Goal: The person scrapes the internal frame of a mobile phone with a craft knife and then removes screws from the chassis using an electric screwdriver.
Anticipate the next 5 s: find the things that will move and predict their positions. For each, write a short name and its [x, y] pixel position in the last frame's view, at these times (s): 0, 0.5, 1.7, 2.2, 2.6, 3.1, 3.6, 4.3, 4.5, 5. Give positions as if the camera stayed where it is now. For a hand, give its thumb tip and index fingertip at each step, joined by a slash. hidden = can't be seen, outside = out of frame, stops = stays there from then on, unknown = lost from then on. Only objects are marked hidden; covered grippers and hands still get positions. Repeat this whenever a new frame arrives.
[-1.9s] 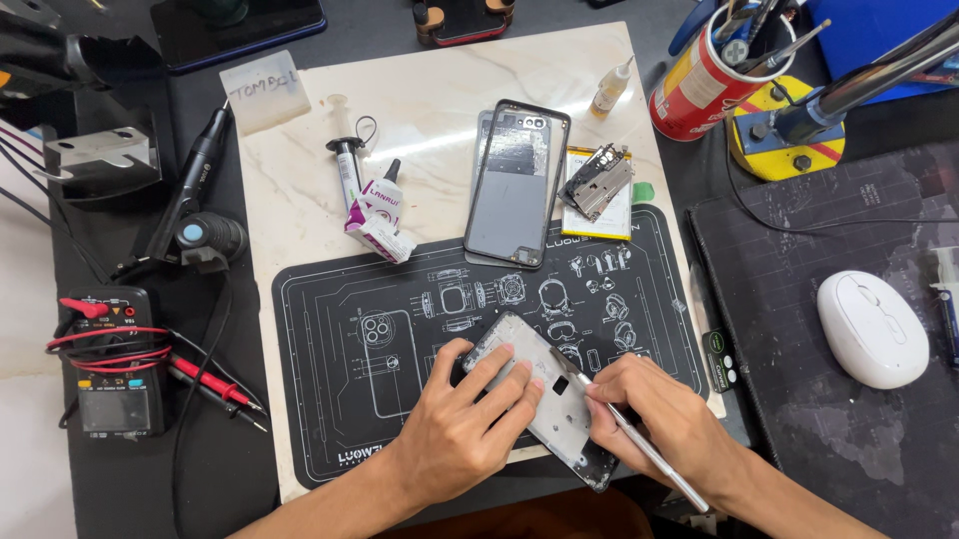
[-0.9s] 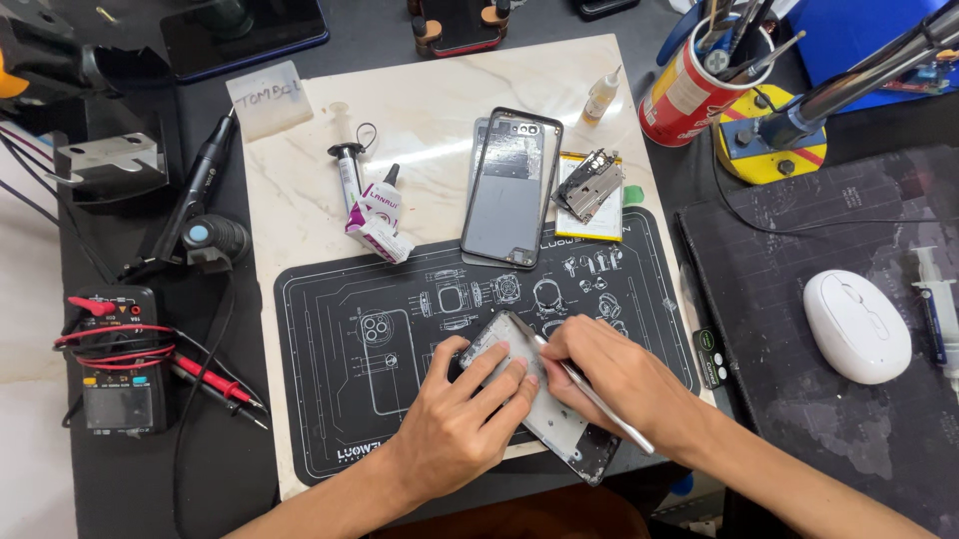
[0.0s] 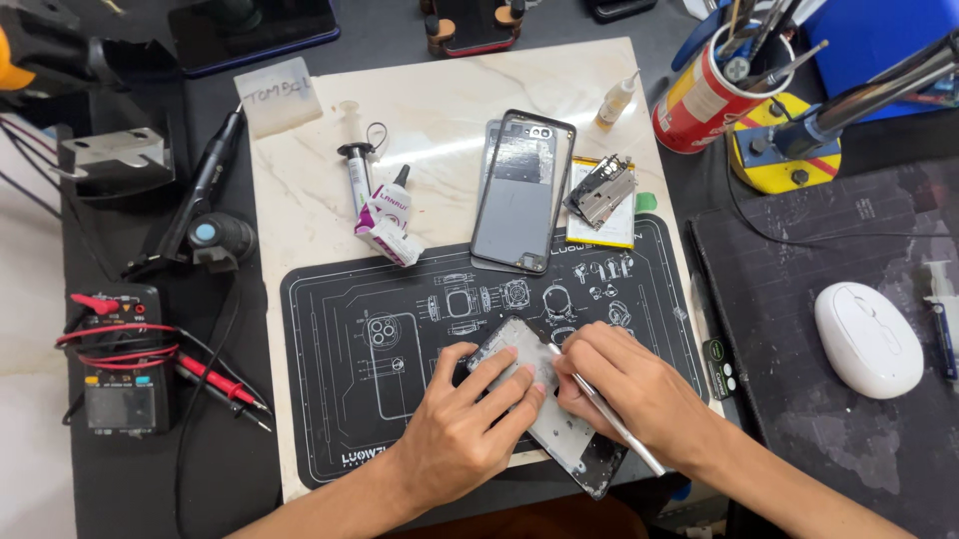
silver and black phone chassis: [547, 406] [550, 410] [499, 368] [485, 358] [475, 368] [484, 400] [483, 403] [476, 379] [485, 388] [492, 410]
silver craft knife: [602, 406] [610, 388] [658, 403] [647, 432] [648, 445] [642, 446] [638, 444] [655, 424] [660, 437] [656, 442]
left hand: [518, 413]/[534, 388] [520, 415]/[533, 392] [465, 405]/[485, 361] [458, 388]/[501, 348] [489, 413]/[524, 360] [503, 430]/[533, 374] [499, 432]/[533, 380] [482, 422]/[527, 365] [498, 429]/[530, 366] [521, 445]/[537, 375]
right hand: [559, 388]/[570, 369] [563, 371]/[573, 364] [624, 388]/[629, 375] [605, 420]/[612, 403] [602, 420]/[611, 404] [599, 420]/[609, 400] [596, 422]/[603, 399] [612, 402]/[612, 378] [603, 407]/[610, 390] [598, 409]/[611, 396]

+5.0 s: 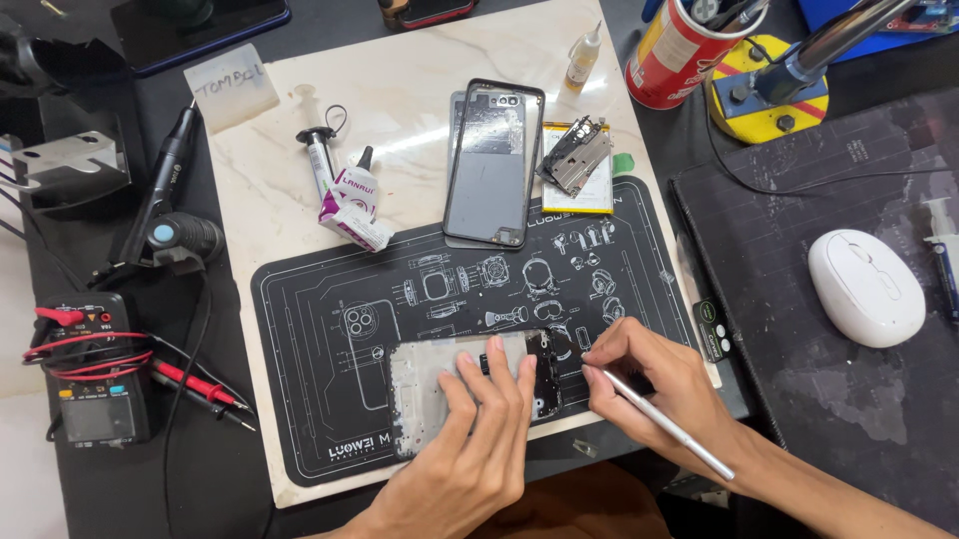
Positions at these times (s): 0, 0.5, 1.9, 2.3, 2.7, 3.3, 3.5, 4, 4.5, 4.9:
silver and black phone chassis: [474, 388] [461, 369] [466, 390] [467, 392] [462, 377] [468, 388] [471, 390] [463, 375] [461, 374] [466, 383]
silver craft knife: [647, 407] [632, 407] [629, 416] [621, 415] [635, 401] [632, 414] [631, 413] [630, 402] [644, 396] [638, 403]
left hand: [507, 421]/[518, 349] [482, 406]/[513, 346] [493, 412]/[514, 355] [489, 411]/[517, 355] [476, 412]/[512, 351] [499, 412]/[516, 357] [502, 414]/[517, 358] [475, 406]/[509, 346] [480, 408]/[507, 345] [495, 408]/[514, 348]

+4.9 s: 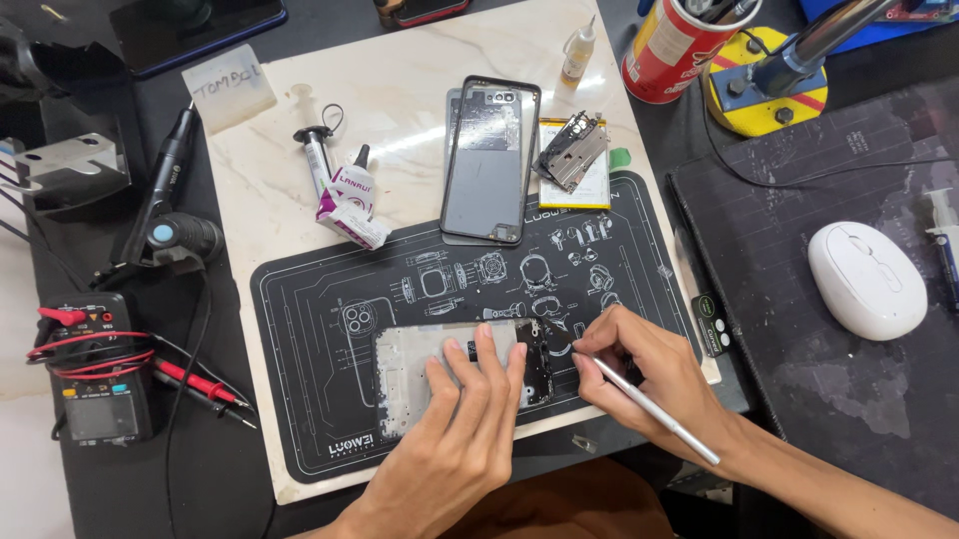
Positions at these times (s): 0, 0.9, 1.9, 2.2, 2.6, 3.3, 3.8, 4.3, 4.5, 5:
silver and black phone chassis: [463, 374] [443, 335] [460, 376] [454, 365] [447, 347] [449, 347] [445, 338] [450, 346] stops
silver craft knife: [635, 394] [621, 377] [615, 397] [623, 385] [622, 383] [618, 392] [636, 384] [634, 392] stops
left hand: [491, 399]/[510, 339] [447, 369]/[501, 325] [478, 396]/[507, 342] [467, 396]/[501, 339] [456, 387]/[501, 334] [455, 388]/[501, 330] [453, 373]/[504, 329] [472, 388]/[501, 329] stops

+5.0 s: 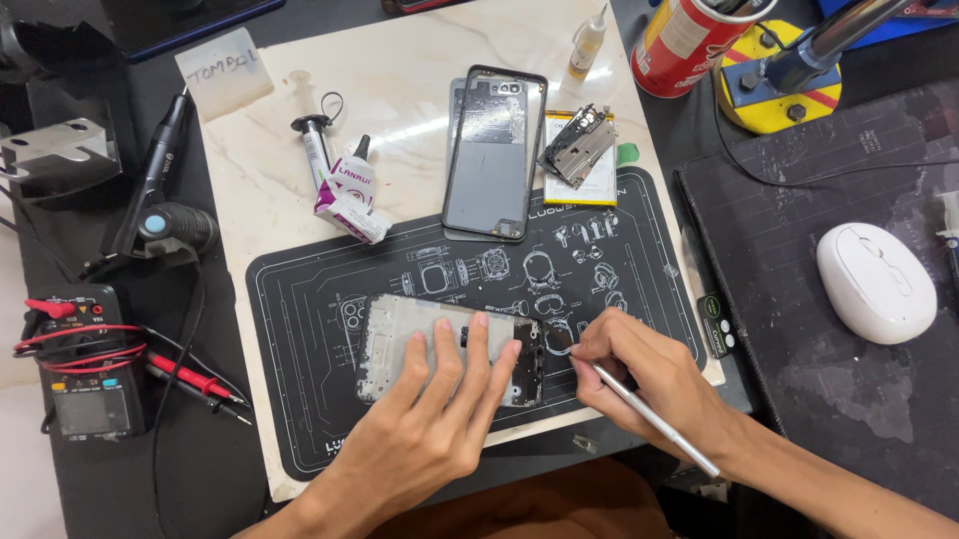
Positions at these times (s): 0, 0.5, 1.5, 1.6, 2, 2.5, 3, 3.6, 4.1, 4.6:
silver and black phone chassis: [453, 352] [452, 351] [443, 331] [442, 327] [445, 341] [449, 347] [444, 335] [450, 349] [460, 374] [461, 374]
silver craft knife: [632, 400] [628, 404] [617, 385] [616, 383] [620, 406] [622, 404] [618, 396] [635, 403] [636, 406] [629, 413]
left hand: [476, 397]/[504, 335] [472, 399]/[503, 336] [454, 371]/[502, 325] [448, 366]/[502, 325] [461, 387]/[499, 329] [467, 390]/[502, 333] [454, 375]/[503, 327] [468, 395]/[500, 334] [488, 409]/[508, 345] [488, 408]/[510, 346]

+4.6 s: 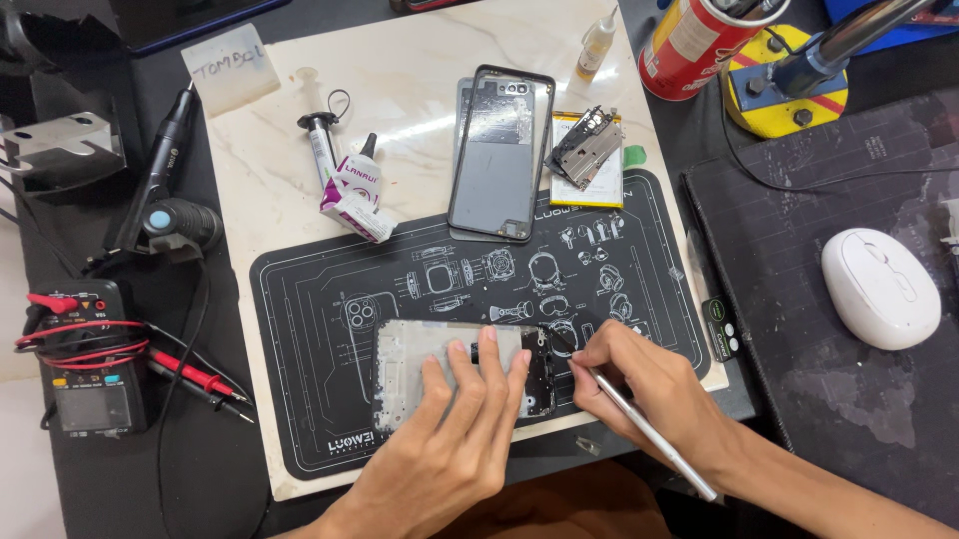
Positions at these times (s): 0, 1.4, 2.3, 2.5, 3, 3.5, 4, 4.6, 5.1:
silver and black phone chassis: [465, 374] [453, 349] stops
left hand: [491, 408]/[514, 346] [471, 397]/[504, 336] [461, 384]/[510, 337] [465, 391]/[510, 341] stops

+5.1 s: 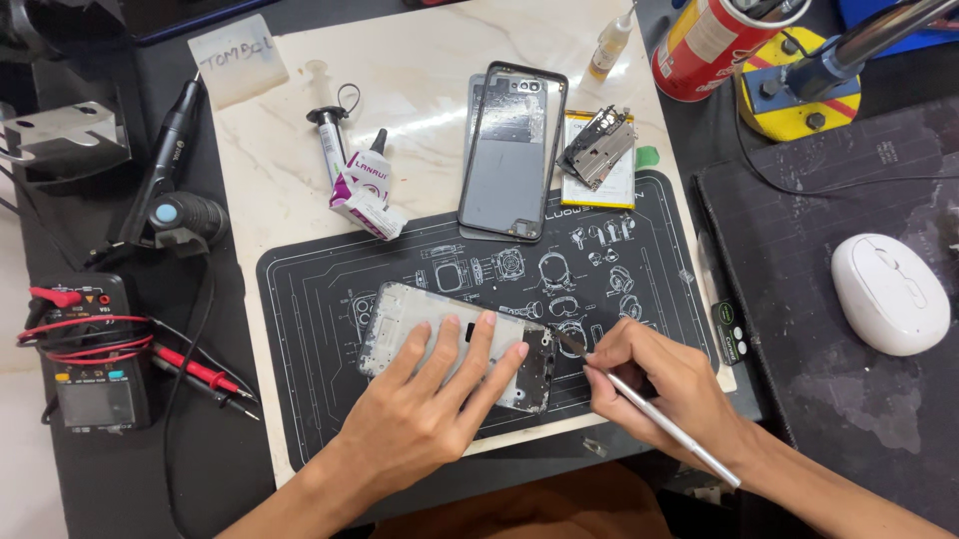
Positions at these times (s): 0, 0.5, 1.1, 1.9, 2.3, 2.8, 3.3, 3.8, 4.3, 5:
silver craft knife: [647, 409] [634, 397] [639, 397] [634, 397] [632, 395] [633, 395] [640, 425] stops
left hand: [474, 392]/[514, 339] [463, 376]/[515, 333] [459, 369]/[515, 329] [458, 368]/[511, 330] [458, 366]/[512, 331] [454, 365]/[511, 333] [478, 396]/[514, 342] [485, 400]/[516, 345] [476, 390]/[518, 341] [485, 403]/[515, 346]

